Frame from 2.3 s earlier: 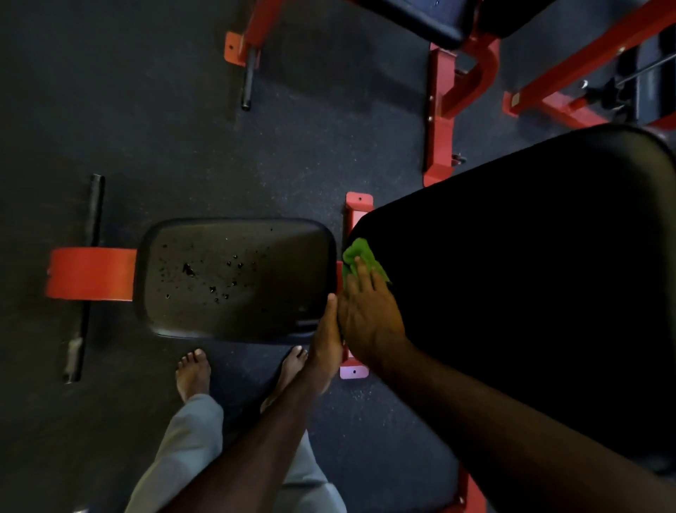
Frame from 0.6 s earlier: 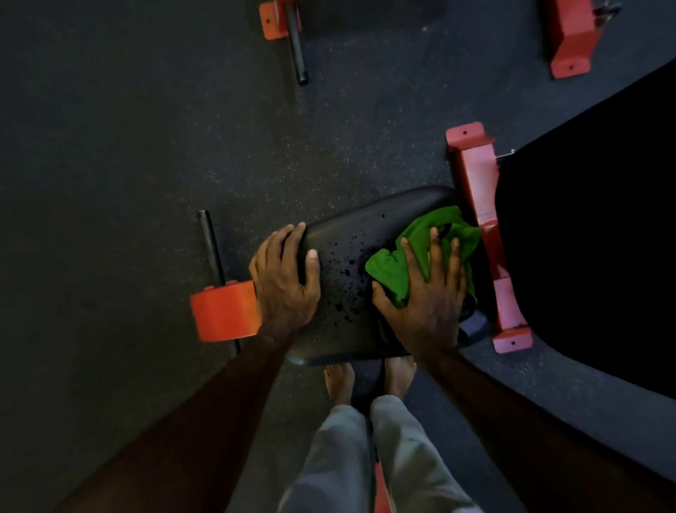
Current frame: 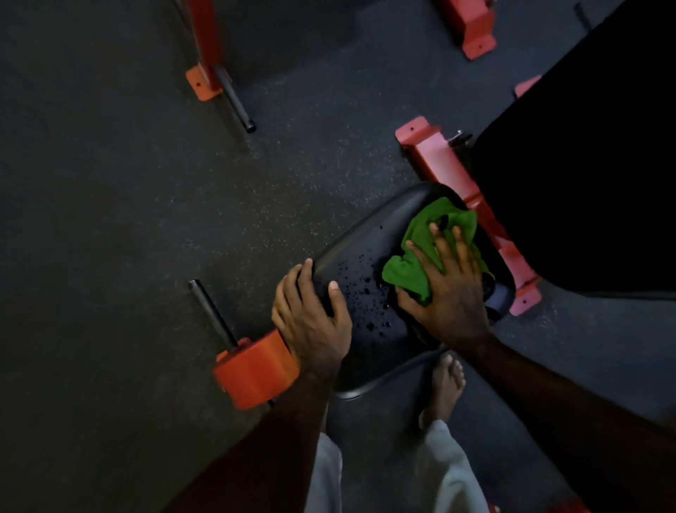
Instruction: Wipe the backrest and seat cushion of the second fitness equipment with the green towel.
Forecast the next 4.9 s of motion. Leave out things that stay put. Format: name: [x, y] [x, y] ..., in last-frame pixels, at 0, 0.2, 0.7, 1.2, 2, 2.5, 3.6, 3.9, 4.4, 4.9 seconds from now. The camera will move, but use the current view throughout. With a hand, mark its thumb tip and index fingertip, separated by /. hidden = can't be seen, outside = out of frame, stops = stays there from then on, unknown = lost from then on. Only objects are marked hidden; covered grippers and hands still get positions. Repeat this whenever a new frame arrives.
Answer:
green towel: [433, 244] [445, 245] [467, 271] [408, 285] [471, 290] [438, 293] [484, 273] [421, 258] [439, 208] [382, 214]
right hand: [400, 286]/[412, 240] [418, 279]/[436, 241] [419, 293]/[448, 259] [381, 337]/[389, 284] [425, 317]/[459, 285] [397, 330]/[422, 286] [450, 285]/[484, 259] [388, 294]/[404, 247] [398, 232]/[426, 197] [365, 254]/[366, 215]

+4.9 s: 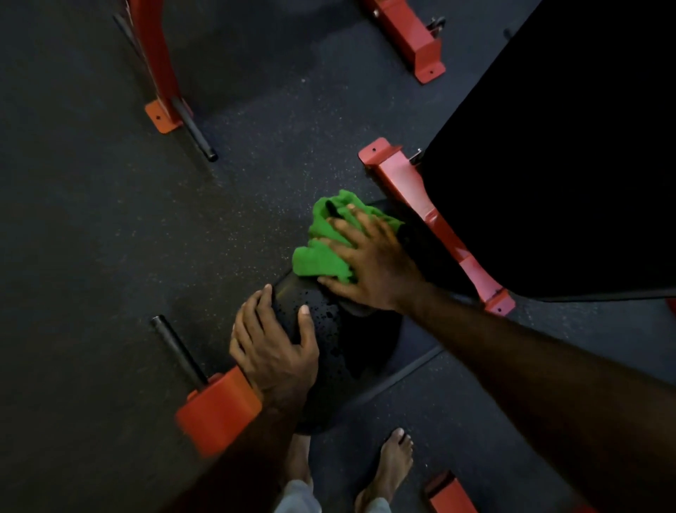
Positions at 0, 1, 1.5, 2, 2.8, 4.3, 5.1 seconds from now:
green towel: [340, 235] [337, 236] [386, 211] [376, 255] [432, 281] [424, 299] [382, 295]
right hand: [326, 277]/[324, 237] [317, 276]/[323, 235] [365, 239]/[387, 205] [352, 296]/[363, 251] [393, 305]/[429, 274] [379, 324]/[413, 290] [352, 337]/[373, 288]

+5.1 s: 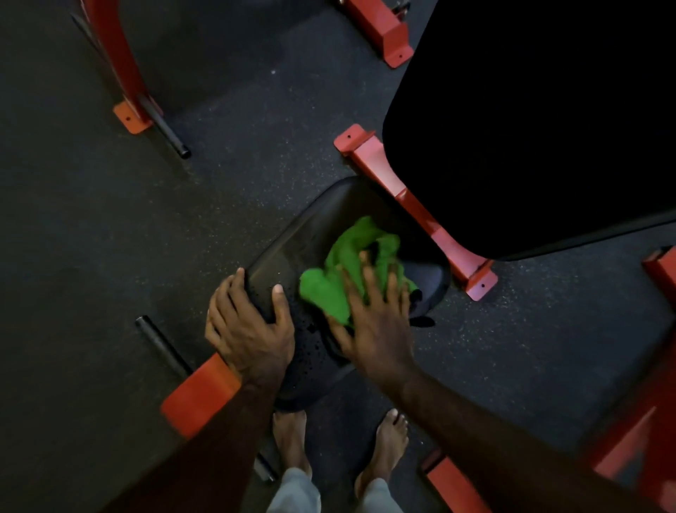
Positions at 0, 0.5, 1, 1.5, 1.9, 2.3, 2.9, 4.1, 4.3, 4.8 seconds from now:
green towel: [354, 270] [328, 252] [322, 246] [255, 279] [233, 293] [225, 307] [240, 344] [308, 377] [327, 365] [308, 341]
left hand: [274, 287]/[238, 276] [267, 291]/[240, 276] [224, 319]/[209, 303] [214, 337]/[213, 314] [204, 352]/[208, 331] [197, 373]/[205, 355] [170, 369]/[194, 350] [211, 357]/[205, 338] [210, 360]/[206, 340] [200, 368]/[209, 348]
right hand: [328, 313]/[345, 264] [319, 295]/[323, 249] [293, 282]/[314, 241] [247, 329]/[243, 281] [235, 345]/[227, 298] [234, 353]/[221, 306] [253, 397]/[226, 350] [265, 439]/[297, 370] [281, 414]/[313, 363] [290, 394]/[307, 329]

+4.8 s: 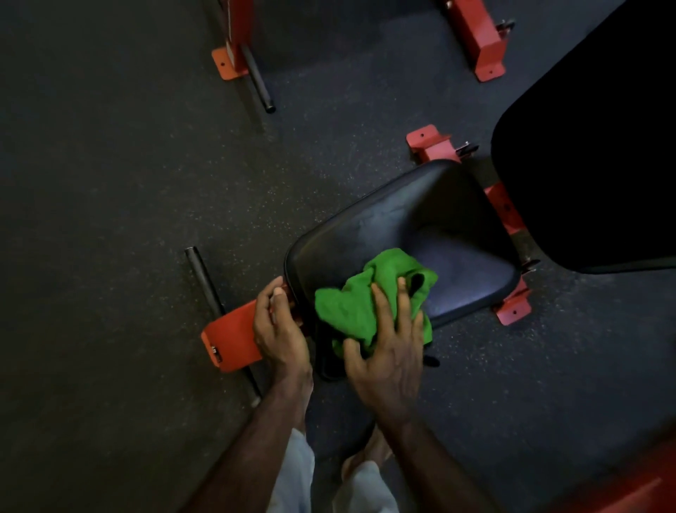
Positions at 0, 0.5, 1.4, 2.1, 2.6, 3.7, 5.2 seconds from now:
green towel: [377, 297] [349, 267] [355, 214] [339, 240] [375, 245] [406, 325] [408, 213]
left hand: [275, 292]/[280, 279] [274, 283]/[279, 269] [274, 278]/[277, 265] [268, 282]/[277, 269] [277, 283]/[281, 271] [294, 291]/[283, 275] [344, 246]/[324, 224]
right hand: [348, 341]/[378, 286] [320, 310]/[334, 259] [328, 241]/[350, 210] [327, 280]/[336, 239] [346, 276]/[370, 245] [371, 356]/[407, 318] [399, 249]/[399, 203]

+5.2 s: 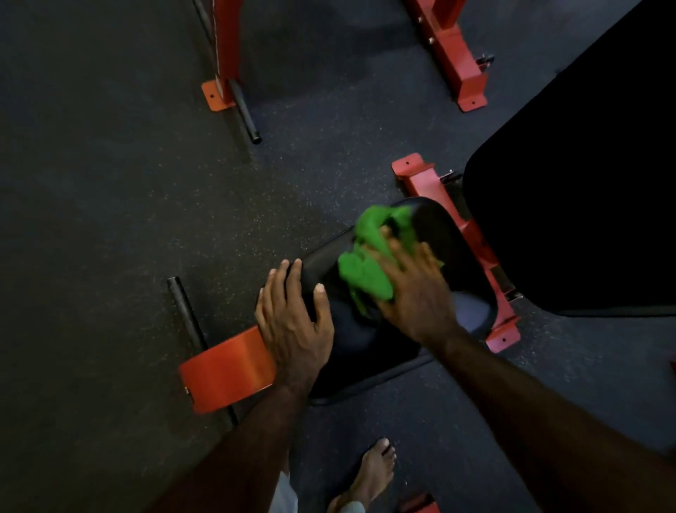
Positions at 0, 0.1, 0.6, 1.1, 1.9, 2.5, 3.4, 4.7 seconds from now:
green towel: [381, 252] [424, 226] [400, 215] [362, 217] [431, 218] [457, 273] [430, 305] [494, 313]
left hand: [315, 288]/[295, 264] [317, 287]/[295, 264] [322, 289]/[295, 264] [323, 289]/[293, 265] [323, 290]/[292, 265] [325, 289]/[294, 265] [329, 291]/[297, 265] [401, 303]/[395, 263]
right hand: [374, 287]/[372, 241] [397, 250]/[423, 216] [364, 246]/[385, 210] [345, 253]/[356, 214] [395, 234]/[431, 214] [417, 291]/[464, 270] [389, 334]/[419, 297] [451, 300]/[498, 312]

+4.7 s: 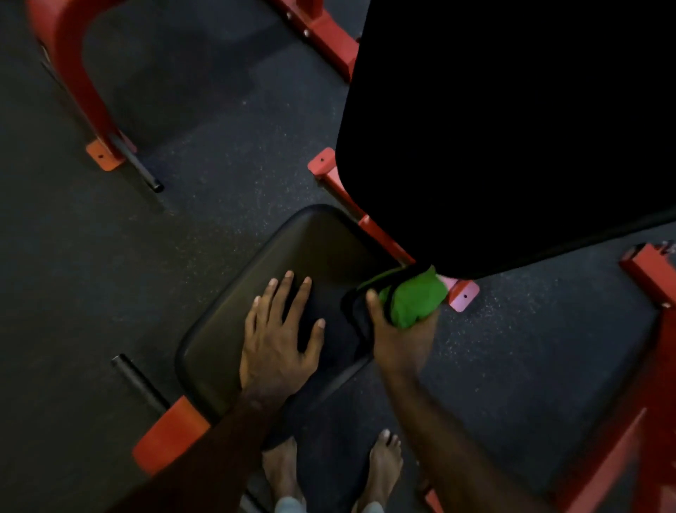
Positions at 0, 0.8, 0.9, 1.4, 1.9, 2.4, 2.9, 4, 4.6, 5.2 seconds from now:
green towel: [412, 295] [386, 300] [387, 282] [351, 261] [324, 223] [281, 239] [219, 301] [275, 397] [310, 385] [284, 368]
left hand: [318, 320]/[302, 281] [315, 321]/[300, 282] [317, 322]/[301, 283] [316, 321]/[297, 282] [317, 320]/[286, 278] [248, 312]/[226, 288] [159, 366]/[183, 351] [181, 414]/[168, 375] [200, 410]/[169, 378] [195, 395]/[177, 362]
right hand: [366, 298]/[419, 291] [339, 331]/[375, 294] [342, 299]/[381, 278] [323, 295]/[351, 254] [305, 258]/[326, 216] [257, 287]/[269, 247] [211, 351]/[216, 300] [276, 455]/[264, 399] [279, 436]/[312, 366] [271, 430]/[270, 363]

